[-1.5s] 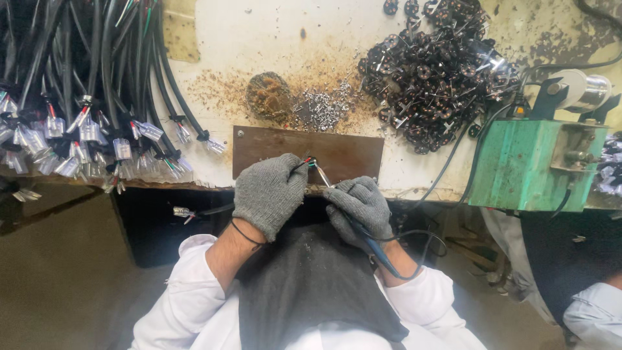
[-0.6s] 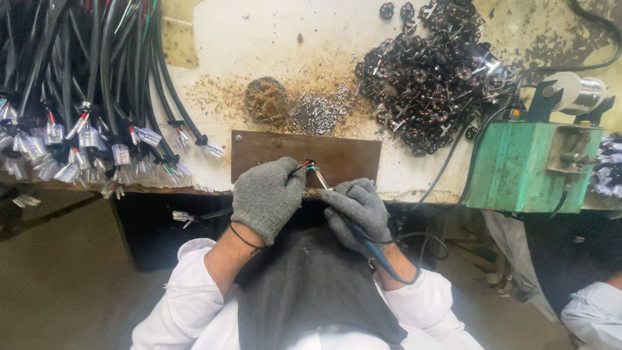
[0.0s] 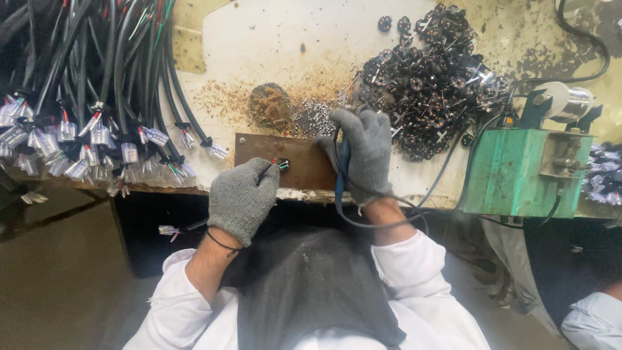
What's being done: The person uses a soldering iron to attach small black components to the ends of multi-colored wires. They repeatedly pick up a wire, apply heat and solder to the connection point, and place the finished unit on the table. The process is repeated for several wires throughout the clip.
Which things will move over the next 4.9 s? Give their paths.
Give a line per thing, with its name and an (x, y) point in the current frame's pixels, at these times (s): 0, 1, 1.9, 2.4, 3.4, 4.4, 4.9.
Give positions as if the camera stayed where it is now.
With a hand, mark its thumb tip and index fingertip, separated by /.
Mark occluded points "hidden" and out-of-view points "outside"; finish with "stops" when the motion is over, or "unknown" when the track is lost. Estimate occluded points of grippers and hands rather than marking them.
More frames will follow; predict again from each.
blue-handled soldering iron: (343, 156) (336, 168) (351, 201) (349, 213) (354, 214) (373, 179) (368, 181)
black cable with colored wires and round component: (274, 163) (282, 164) (307, 194) (303, 199) (309, 200) (265, 144) (266, 141)
left hand: (276, 167)/(271, 171) (281, 168)/(276, 173) (304, 201)/(302, 188) (299, 202)/(298, 191) (305, 209)/(304, 195) (260, 134)/(256, 137) (259, 128)/(255, 133)
right hand: (317, 144)/(335, 119) (309, 160)/(322, 140) (314, 194)/(322, 183) (314, 200)/(321, 193) (315, 203)/(326, 195) (348, 160)/(356, 154) (344, 162)/(352, 153)

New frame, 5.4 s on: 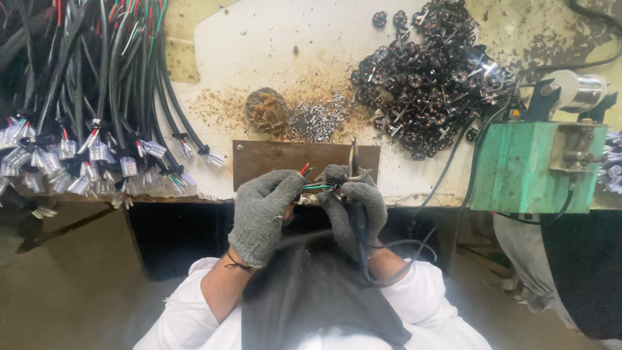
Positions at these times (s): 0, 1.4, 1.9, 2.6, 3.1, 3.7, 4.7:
blue-handled soldering iron: (357, 206) (355, 182) (338, 187) (339, 186) stops
black cable with colored wires and round component: (305, 185) (306, 175) (311, 172) (313, 173) (314, 172) (320, 175) (314, 169)
left hand: (294, 178)/(302, 181) (303, 178)/(302, 177) (309, 179)/(305, 181) (309, 183)/(304, 182) (311, 183)/(307, 180) (313, 181)/(310, 176) (314, 175)/(307, 171)
right hand: (322, 196)/(346, 187) (332, 170)/(332, 155) (319, 179)/(326, 161) (324, 181)/(324, 161) stops

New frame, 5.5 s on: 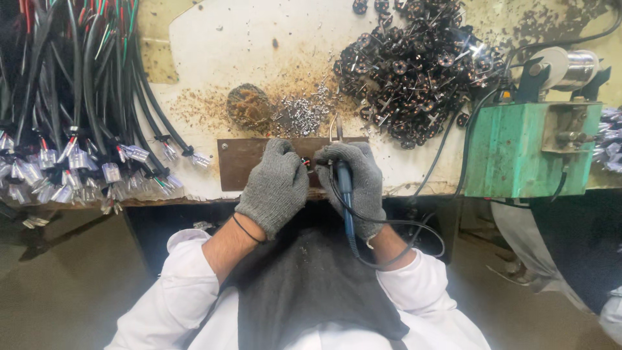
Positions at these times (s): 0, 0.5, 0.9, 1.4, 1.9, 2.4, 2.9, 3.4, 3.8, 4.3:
blue-handled soldering iron: (343, 177) (356, 209) (352, 219) (350, 221) (355, 216) stops
right hand: (321, 165)/(326, 151) (329, 191)/(330, 172) (327, 200)/(325, 188) (323, 202)/(318, 190) (329, 197)/(325, 181) (330, 198)/(326, 183) (329, 201)/(325, 187) (328, 203)/(323, 189) (330, 200)/(327, 186) (330, 200)/(327, 186)

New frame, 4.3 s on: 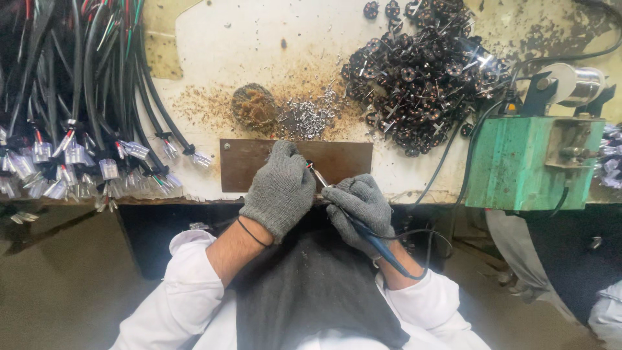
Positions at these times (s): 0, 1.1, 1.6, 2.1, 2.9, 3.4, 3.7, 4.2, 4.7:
blue-handled soldering iron: (356, 224) (336, 189) (367, 146) (365, 161) (369, 201) (320, 179) (315, 184) (296, 177) (343, 184)
black cable with colored wires and round component: (309, 165) (291, 172) (293, 171) (295, 169) (287, 172) (282, 174) (280, 173) (274, 177) (262, 179)
left hand: (308, 172)/(301, 171) (289, 177)/(283, 176) (292, 177)/(285, 175) (294, 176)/(287, 174) (286, 179)/(280, 179) (280, 182)/(274, 180) (281, 180)/(274, 178) (273, 187)/(268, 176) (259, 188)/(257, 185)
right hand: (331, 205)/(328, 191) (318, 167)/(325, 152) (373, 122)/(368, 110) (348, 137)/(338, 127) (342, 175)/(346, 169) (299, 157)/(305, 140) (295, 165)/(299, 146) (288, 171)/(284, 148) (321, 157)/(331, 150)

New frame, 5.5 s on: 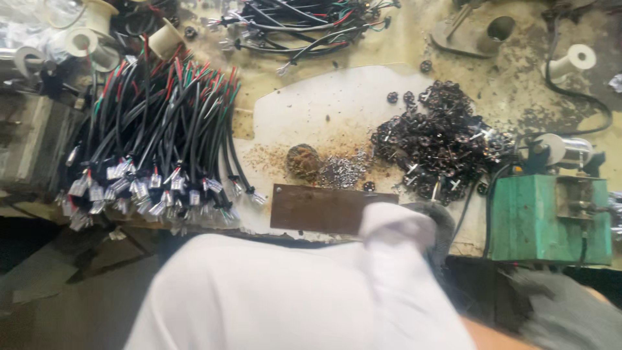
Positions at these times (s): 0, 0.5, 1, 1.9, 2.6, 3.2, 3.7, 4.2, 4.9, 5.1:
blue-handled soldering iron: (434, 196) (419, 238) (426, 252) (353, 243) (353, 242) (341, 236) (370, 233) (370, 231) (404, 221) (411, 229)
black cable with colored wires and round component: hidden hidden hidden (314, 33) (292, 51) (298, 27) (295, 38) stops
black cable with red and green wires: hidden hidden hidden hidden hidden hidden hidden (206, 111) (347, 212) (351, 227)
left hand: (506, 272)/(498, 244) (506, 268)/(491, 250) (425, 196)/(410, 198) (294, 38)/(307, 25) (298, 60)/(300, 62) (308, 35)/(310, 33) (258, 100)/(246, 104) (213, 133)/(200, 120) (318, 243)/(324, 231) (322, 261)/(328, 251)
right hand: (384, 221)/(392, 212) (393, 224)/(399, 215) (403, 210)/(407, 201) (344, 229)/(341, 221) (337, 226)/(339, 218) (330, 222)/(330, 214) (350, 212)/(356, 206) (351, 210)/(356, 205) (373, 199)/(380, 190) (377, 206)/(389, 198)

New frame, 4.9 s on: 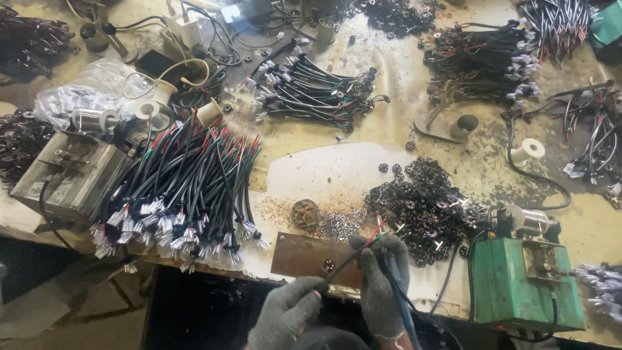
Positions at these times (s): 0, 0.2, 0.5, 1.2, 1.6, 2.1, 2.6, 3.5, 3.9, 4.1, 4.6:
blue-handled soldering iron: (395, 277) (400, 284) (384, 302) (376, 303) (390, 304) (376, 296) (377, 310) (382, 326) (379, 324) (375, 320) (375, 317)
black cable with red and green wires: (342, 265) (345, 282) (334, 297) (335, 293) (325, 287) (328, 289) (326, 291) (320, 297) (325, 300) stops
left hand: (313, 295)/(320, 284) (315, 316)/(322, 308) (310, 323)/(320, 321) (329, 303)/(337, 295) (324, 298)/(328, 290) (326, 298)/(330, 297) (324, 298)/(328, 301) (319, 303)/(326, 311) (324, 307)/(326, 300) (325, 309)/(326, 301) (321, 305)/(322, 316)
right hand: (366, 254)/(372, 245) (369, 261)/(381, 253) (352, 284)/(361, 277) (347, 295)/(357, 277) (354, 282)/(367, 266) (343, 286)/(356, 267) (342, 295)/(357, 279) (342, 311)/(363, 296) (342, 305)/(358, 293) (339, 305)/(355, 293) (340, 302)/(352, 291)

